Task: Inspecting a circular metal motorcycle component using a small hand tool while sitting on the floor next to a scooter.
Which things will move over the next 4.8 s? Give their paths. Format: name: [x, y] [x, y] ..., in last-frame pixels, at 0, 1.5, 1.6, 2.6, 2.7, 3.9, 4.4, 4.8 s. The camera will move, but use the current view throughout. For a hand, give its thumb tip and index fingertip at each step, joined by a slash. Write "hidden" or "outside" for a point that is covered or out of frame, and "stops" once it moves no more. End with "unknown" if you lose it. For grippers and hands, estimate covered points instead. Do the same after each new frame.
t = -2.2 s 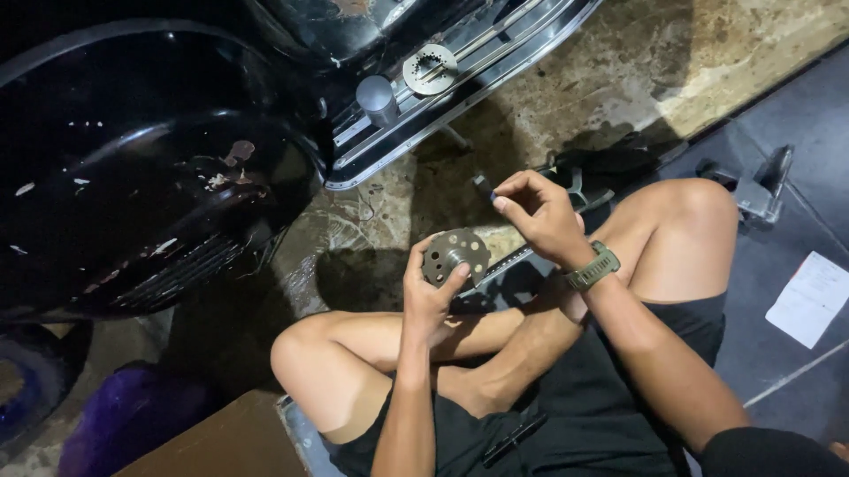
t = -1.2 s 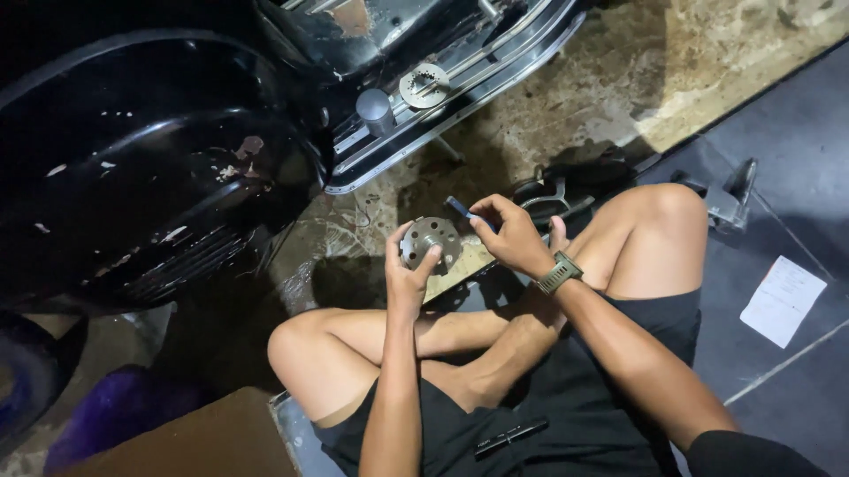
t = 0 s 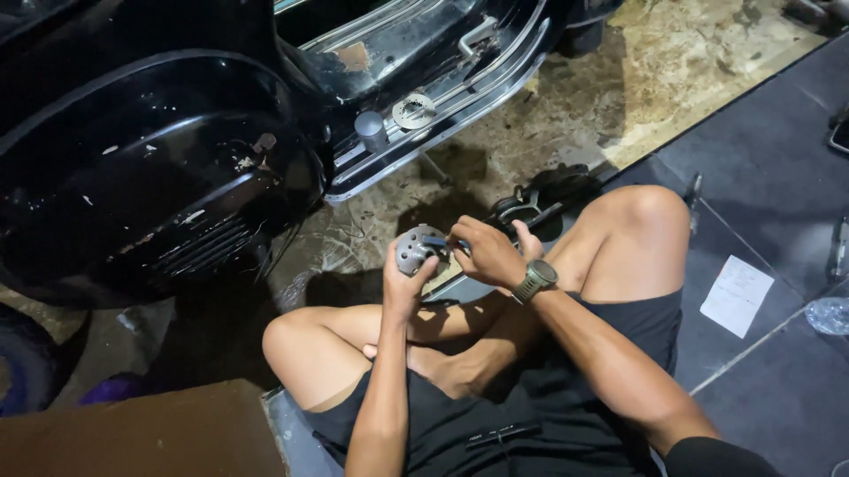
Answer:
round perforated metal clutch plate: [421, 250] [423, 251] [424, 252] [421, 263] [421, 263] [405, 238] [415, 237] [392, 233]
left hand: [449, 260]/[420, 235] [445, 260]/[419, 234] [447, 262]/[421, 236] [437, 265]/[417, 246] [437, 265]/[416, 245] [421, 251]/[408, 220] [425, 257]/[419, 219] [404, 250]/[391, 222]

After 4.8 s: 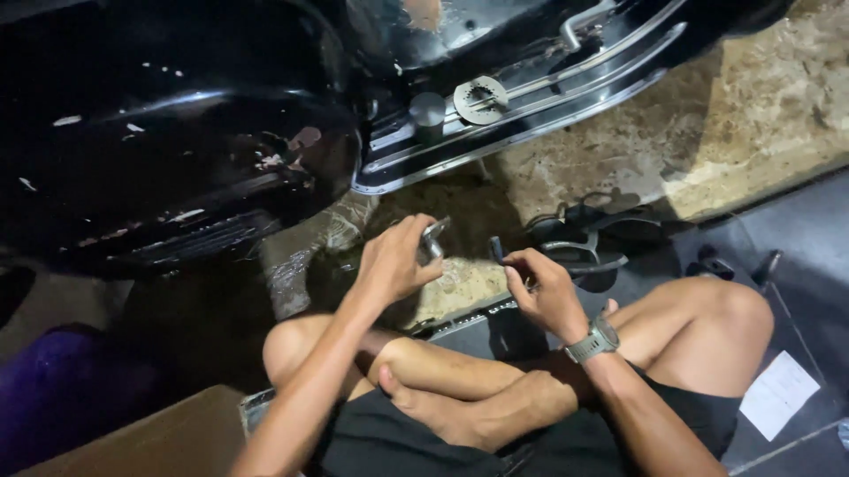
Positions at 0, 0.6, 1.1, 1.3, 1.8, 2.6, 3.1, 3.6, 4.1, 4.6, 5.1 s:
round perforated metal clutch plate: [432, 240] [458, 268] [460, 266] [463, 272] [453, 266] [466, 273] stops
small blue and black brush: [500, 256] [494, 262] [493, 268] [494, 265] [489, 277] [496, 268] [494, 277] [498, 263] [495, 275] [494, 273] [497, 263]
left hand: [443, 264]/[432, 226] [472, 270]/[455, 256] [475, 273]/[460, 267] [480, 278]/[465, 272] [468, 264]/[453, 260] [496, 286]/[473, 265] [488, 277]/[465, 263] [496, 285]/[471, 270] [491, 281]/[465, 266] [490, 282]/[465, 260] [495, 283]/[469, 266]
right hand: [509, 271]/[506, 263] [503, 281]/[500, 270] [500, 287]/[504, 284] [501, 284]/[505, 283] [496, 295]/[504, 295] [499, 283]/[508, 283] [496, 292]/[506, 293] [502, 278]/[509, 283] [496, 291]/[506, 294] [494, 288]/[503, 293] [500, 278]/[506, 284]

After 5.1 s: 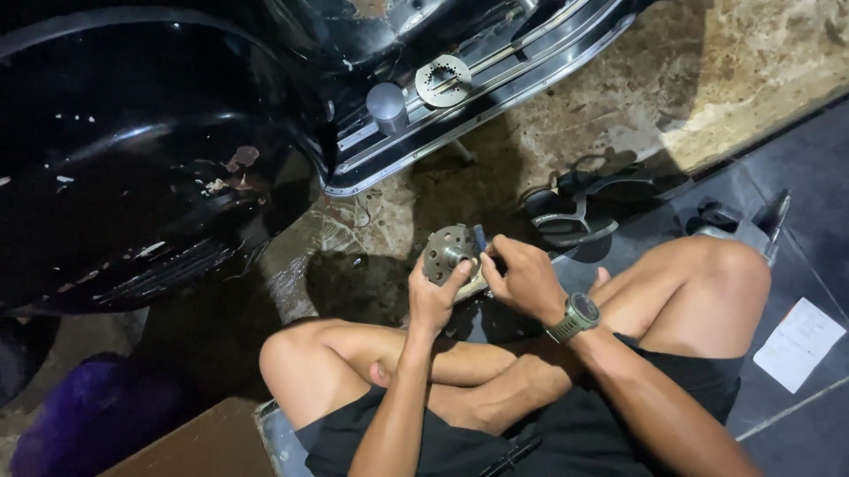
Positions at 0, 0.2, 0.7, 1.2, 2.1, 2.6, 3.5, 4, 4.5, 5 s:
small blue and black brush: [482, 242] [478, 255] [480, 243] [477, 253] [476, 254] [476, 250] [467, 265] [470, 257] [470, 249] [466, 259]
left hand: [480, 263]/[456, 248] [473, 256]/[453, 248] [477, 263]/[452, 244] [466, 256]/[445, 244] [465, 256]/[446, 246] [465, 256]/[445, 247] [452, 249]/[437, 240] [456, 251]/[442, 242] [466, 260]/[445, 245] [462, 254]/[438, 244]
right hand: [485, 257]/[493, 263] [478, 273]/[489, 273] [481, 261]/[491, 263] [479, 268]/[490, 272] [475, 269]/[487, 270] [477, 266]/[489, 272] [469, 283]/[482, 285] [469, 277]/[483, 282] [470, 267]/[482, 270] [469, 276]/[481, 279]

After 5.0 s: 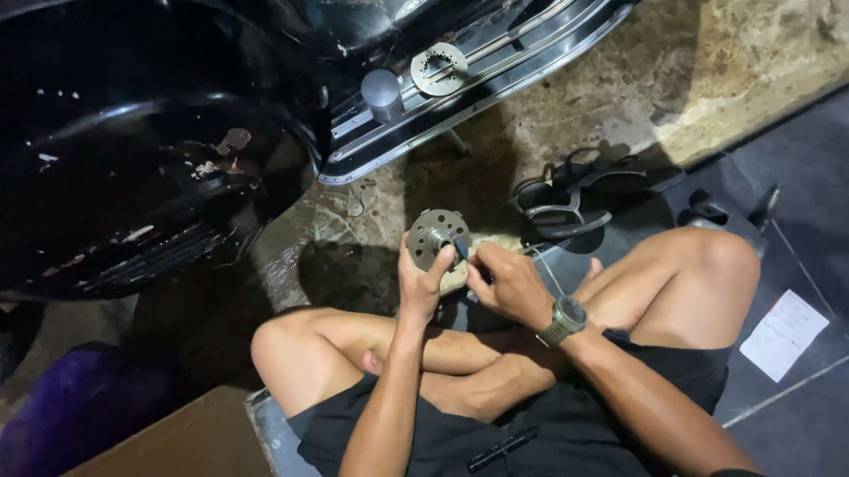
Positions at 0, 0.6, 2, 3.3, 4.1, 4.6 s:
round perforated metal clutch plate: [438, 238] [437, 238] [449, 248] [457, 257] stops
small blue and black brush: [463, 250] [462, 245] [465, 240] [466, 241] [462, 244] [476, 236]
left hand: [459, 246]/[435, 235] [456, 245]/[444, 246] [473, 255]/[449, 237] [479, 266]/[456, 232] [480, 269]/[458, 237] [477, 268]/[454, 238]
right hand: [466, 267]/[478, 270] [472, 266]/[477, 261] [482, 257]/[480, 254] [487, 254]/[482, 248] [481, 256]/[477, 253] [493, 247]/[490, 244]

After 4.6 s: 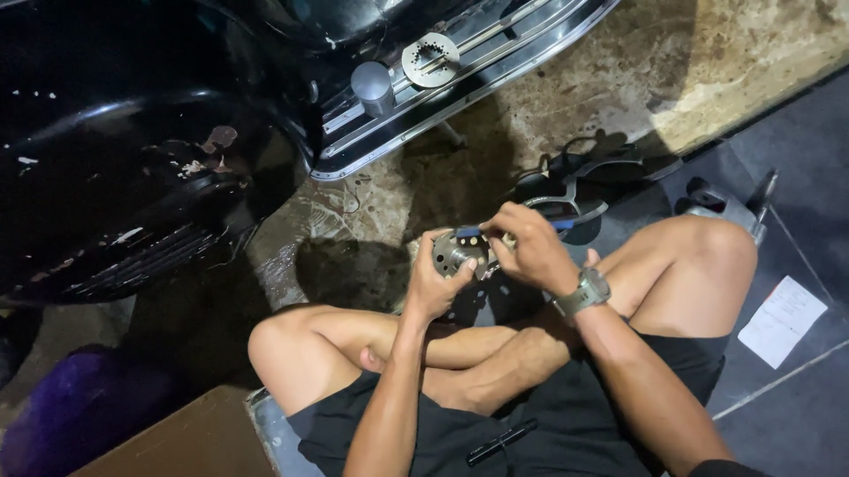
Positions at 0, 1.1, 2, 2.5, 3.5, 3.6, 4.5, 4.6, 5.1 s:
round perforated metal clutch plate: [459, 253] [436, 239] [469, 270] [482, 279] [480, 272] [480, 270] [472, 280] stops
small blue and black brush: [475, 232] [481, 227] [479, 247] [496, 250] [486, 242] [491, 231] [493, 235] [476, 248] [478, 243]
left hand: [477, 264]/[453, 234] [448, 241]/[419, 223] [504, 286]/[464, 251] [507, 297]/[465, 247] [506, 289]/[464, 237] [507, 290]/[464, 237] [499, 299]/[456, 245] stops
right hand: [493, 242]/[489, 239] [495, 239]/[493, 237] [502, 263]/[505, 250] [527, 259]/[529, 251] [523, 275]/[505, 242] [531, 263]/[510, 229] [544, 270]/[518, 231] [521, 279]/[497, 245] [526, 279]/[501, 244]

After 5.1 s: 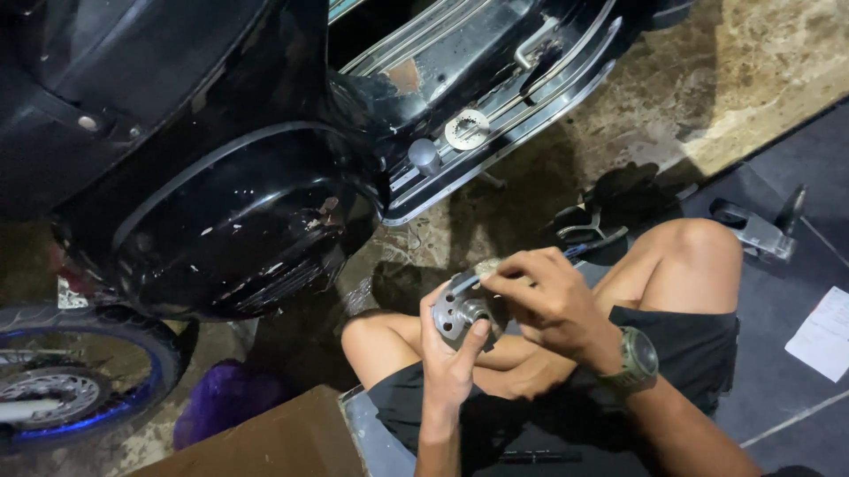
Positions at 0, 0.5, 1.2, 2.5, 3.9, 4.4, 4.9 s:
small blue and black brush: [474, 281] [467, 287] [471, 283] [464, 291] [454, 297] [461, 288] [452, 302]
left hand: [485, 325]/[458, 284] [485, 326]/[458, 283] [483, 329]/[455, 287] [479, 332]/[449, 289] [475, 332]/[445, 290] [472, 332]/[441, 289] [480, 335]/[451, 293]
right hand: [515, 308]/[489, 281] [509, 307]/[479, 286] [511, 311]/[485, 285] [505, 314]/[476, 293] [489, 318]/[467, 300] [495, 313]/[476, 291] [475, 336]/[467, 306]

